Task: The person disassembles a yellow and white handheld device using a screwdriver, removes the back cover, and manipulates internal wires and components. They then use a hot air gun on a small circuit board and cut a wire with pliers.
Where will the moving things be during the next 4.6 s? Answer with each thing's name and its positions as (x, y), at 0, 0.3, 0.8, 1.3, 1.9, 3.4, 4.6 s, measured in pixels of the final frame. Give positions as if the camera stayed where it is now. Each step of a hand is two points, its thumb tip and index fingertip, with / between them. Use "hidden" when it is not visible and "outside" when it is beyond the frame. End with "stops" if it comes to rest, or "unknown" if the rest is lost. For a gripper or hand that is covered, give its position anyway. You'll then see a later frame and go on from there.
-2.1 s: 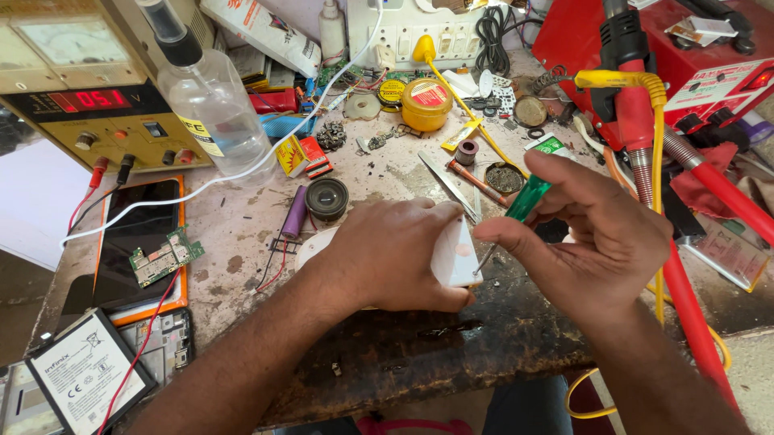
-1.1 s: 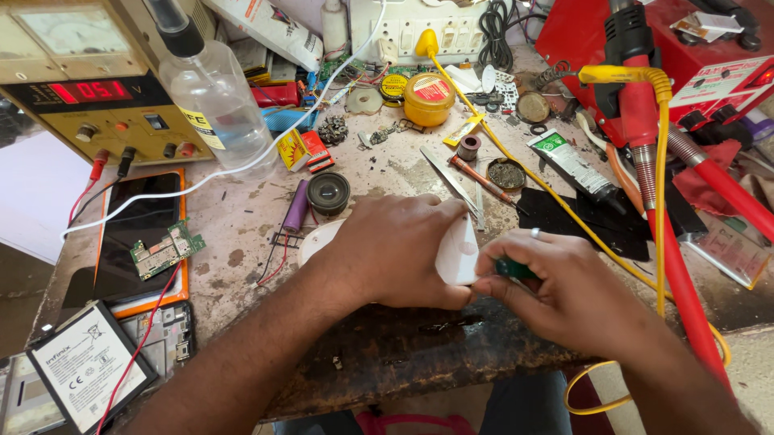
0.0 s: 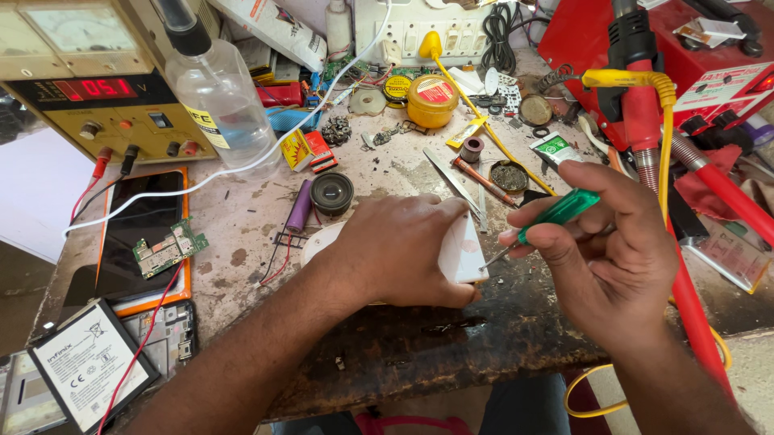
green-handled screwdriver: (544, 221) (546, 218) (550, 197) (525, 188) (496, 198) (490, 180) (494, 180)
white back cover: (397, 253) (396, 250) (381, 220) (379, 222) (379, 226) (376, 226) (376, 216)
left hand: (468, 301)/(449, 225) (467, 295)/(450, 212) (444, 273)/(435, 153) (448, 260)/(431, 164) (457, 264)/(426, 176) (457, 227)/(454, 215) (452, 243)/(453, 232)
right hand: (539, 231)/(572, 171) (541, 223)/(580, 170) (543, 200)/(583, 155) (515, 196)/(549, 151) (503, 176)/(515, 147) (500, 161)/(500, 131) (502, 187)/(511, 136)

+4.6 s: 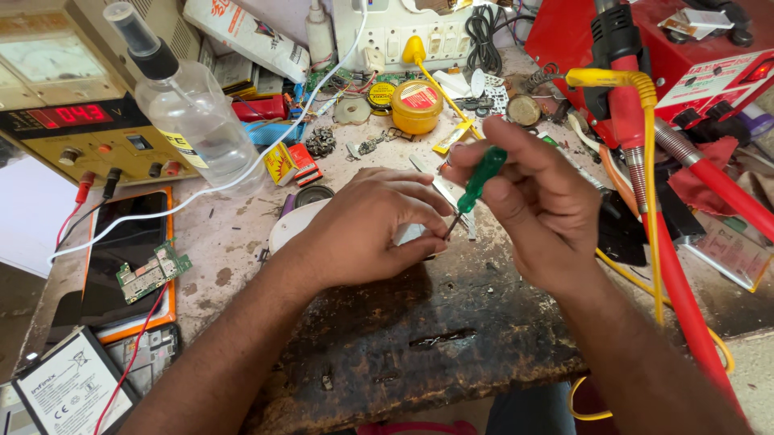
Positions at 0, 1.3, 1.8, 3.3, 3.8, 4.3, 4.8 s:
green-handled screwdriver: (475, 187) (469, 213) (466, 131) (443, 150) (440, 154) (450, 162) (448, 170)
white back cover: (360, 227) (354, 236) (360, 246) (359, 245) stops
left hand: (439, 251)/(440, 240) (434, 269)/(409, 159) (445, 285)/(420, 165) (444, 226)/(424, 203) (431, 220)/(425, 216) stops
right hand: (485, 194)/(490, 141) (453, 223)/(455, 203) (471, 130)/(491, 60) (451, 121)/(450, 102) (454, 145)/(435, 117) (457, 136)/(453, 100) (452, 153)/(450, 119)

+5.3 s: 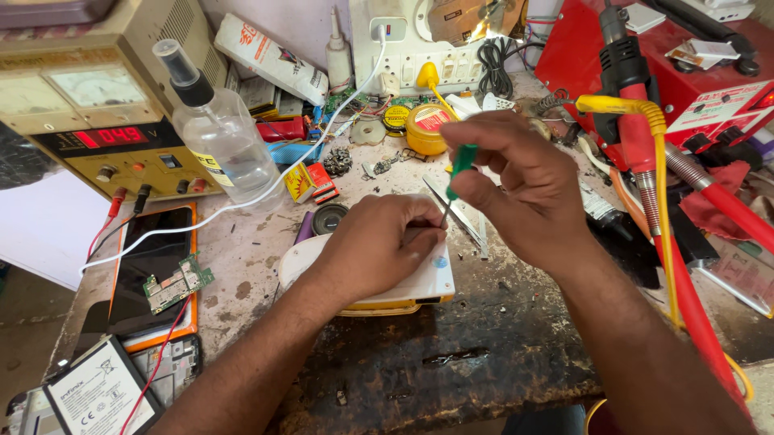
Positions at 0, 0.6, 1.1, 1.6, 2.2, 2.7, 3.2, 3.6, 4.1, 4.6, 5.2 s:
green-handled screwdriver: (457, 179) (472, 192) (500, 200) (495, 200) (488, 208) (480, 217) stops
white back cover: (369, 266) (370, 261) (369, 261) (379, 267) (338, 180) (380, 208) stops
yellow device body: (371, 290) (374, 286) (372, 286) (380, 292) (397, 283) (397, 283) (410, 263) (420, 259) (417, 254) (419, 256) (431, 259)
black rectangular battery: hidden hidden hidden hidden (378, 274) (378, 274) (397, 262) (401, 259) (398, 251) (402, 254) (416, 261)
small circuit board with red capacitor and black socket: hidden hidden hidden hidden (451, 300) (451, 300) (467, 275) (473, 268) (467, 267) (467, 269) (478, 266)
left hand: (439, 238)/(436, 230) (429, 203)/(424, 209) (458, 249)/(434, 210) (423, 315)/(418, 203) (400, 208)/(355, 121) (406, 200)/(386, 113) (398, 306)/(401, 230) (378, 308)/(396, 221) (391, 282)/(414, 226) (401, 286)/(395, 235) (454, 316)/(421, 215)
right hand: (468, 167)/(459, 136) (431, 222)/(431, 201) (475, 222)/(478, 212) (492, 220)/(476, 174) (470, 204)/(459, 188) (470, 346)/(427, 213) (485, 306)/(449, 192) (484, 303)/(455, 210) (472, 301)/(457, 202) (474, 306)/(459, 231) (479, 300)/(489, 260)

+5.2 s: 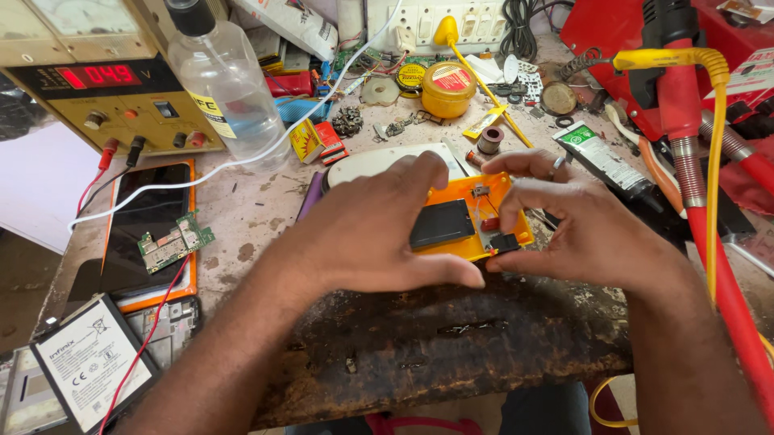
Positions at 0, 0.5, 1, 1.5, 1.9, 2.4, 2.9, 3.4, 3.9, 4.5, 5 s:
yellow device body: (445, 226) (452, 225) (448, 222) (448, 222) (454, 214) (450, 219) (454, 226) (455, 230) (458, 236) (453, 240) (453, 249)
black rectangular battery: (431, 226) (447, 225) (449, 223) (448, 222) (443, 217) (445, 220) (444, 223) (445, 243) (438, 249) (435, 238) (430, 243)
small circuit board with red capacitor and black socket: (497, 233) (503, 233) (507, 230) (525, 216) (513, 191) (520, 217) (514, 214) (511, 220) (514, 226) (510, 226) (508, 234)
left hand: (470, 285)/(437, 179) (464, 282)/(460, 179) (467, 278)/(463, 173) (465, 277)/(466, 174) (487, 273)/(463, 169) (471, 241)/(447, 192) (465, 239)/(448, 204) (462, 234)/(441, 231) (473, 282)/(444, 243) (451, 261)/(430, 235) (434, 266)/(414, 243)
right hand: (495, 271)/(507, 228) (503, 267)/(504, 233) (508, 260)/(510, 223) (528, 237)/(531, 208) (531, 197)/(530, 177) (529, 238)/(544, 216) (529, 224)/(536, 205) (528, 226)/(528, 200) (528, 220)/(533, 199) (526, 219)/(526, 200) (525, 225)/(527, 207)

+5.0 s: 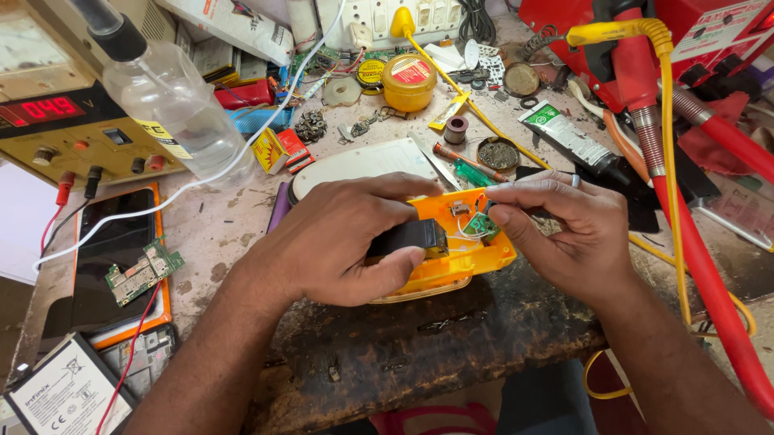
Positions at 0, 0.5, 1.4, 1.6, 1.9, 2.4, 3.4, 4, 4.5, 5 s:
yellow device body: (428, 243) (431, 241) (440, 259) (437, 258) (440, 255) (441, 243) (421, 194) (420, 199) (420, 189) (426, 200)
black rectangular battery: (404, 240) (406, 257) (428, 282) (428, 280) (430, 277) (430, 261) (412, 238) (410, 240) (419, 239) (412, 237)
small circuit board with red capacitor and black socket: (481, 222) (485, 224) (500, 276) (500, 257) (497, 269) (503, 254) (457, 236) (455, 240) (461, 229) (461, 239)
left hand: (407, 263)/(389, 241) (434, 286)/(401, 243) (449, 323)/(412, 266) (448, 322)/(409, 264) (449, 317)/(408, 262) (452, 305)/(414, 246) (397, 236)/(414, 203) (393, 259)/(415, 205) (411, 220)/(420, 207) (409, 261)/(415, 203)
right hand: (497, 212)/(497, 193) (500, 210)/(497, 194) (501, 305)/(507, 287) (513, 273)/(521, 248) (534, 268)/(527, 249) (524, 227)/(510, 210) (510, 181)/(488, 176) (488, 213)/(471, 188) (488, 226)/(489, 160) (491, 153)/(450, 175)

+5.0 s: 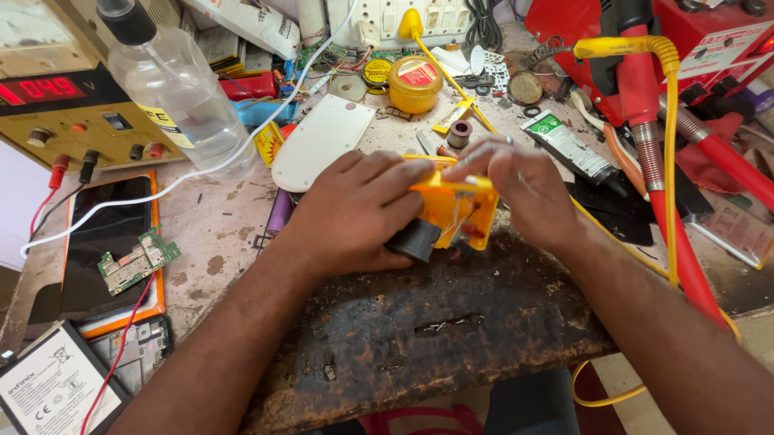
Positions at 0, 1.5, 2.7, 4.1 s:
small circuit board with red capacitor and black socket: (460, 243) (479, 237) (475, 234) (478, 227)
right hand: (494, 158)/(451, 178) (520, 120)/(476, 164) (505, 135)/(465, 166) (520, 127)/(455, 165)

